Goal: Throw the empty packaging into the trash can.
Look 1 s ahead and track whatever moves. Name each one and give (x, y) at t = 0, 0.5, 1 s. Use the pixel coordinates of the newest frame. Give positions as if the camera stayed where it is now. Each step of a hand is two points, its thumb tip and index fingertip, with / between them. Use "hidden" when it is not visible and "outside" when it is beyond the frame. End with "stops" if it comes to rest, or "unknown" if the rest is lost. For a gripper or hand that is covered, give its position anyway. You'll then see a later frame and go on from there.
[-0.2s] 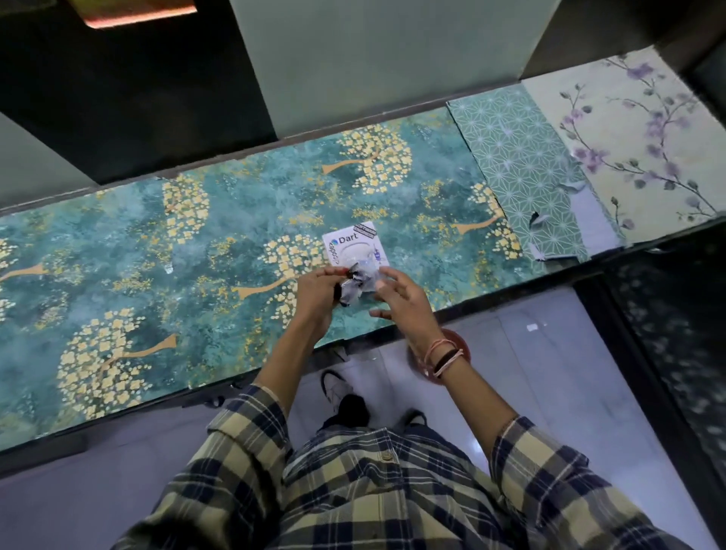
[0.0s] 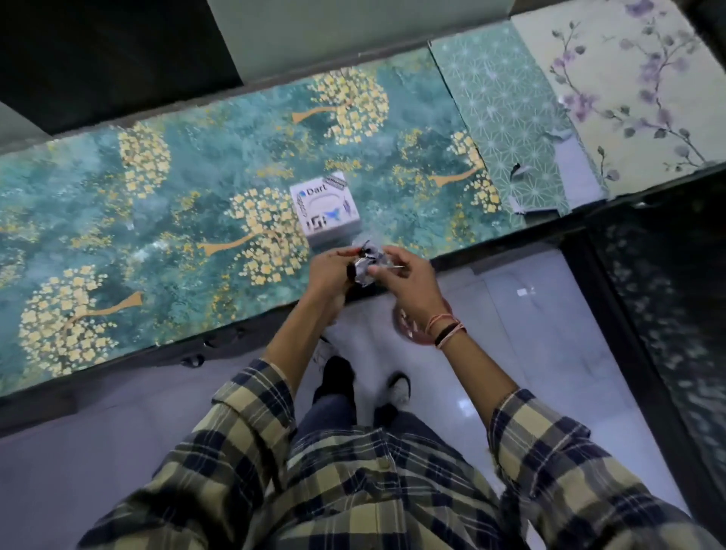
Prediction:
crumpled silver and black wrapper: (368, 264) (426, 322) (427, 320)
left hand: (360, 272)/(369, 259) (420, 324)/(424, 321) (410, 311)/(411, 315)
right hand: (372, 270)/(381, 253) (424, 340)/(428, 326) (430, 331)/(436, 325)

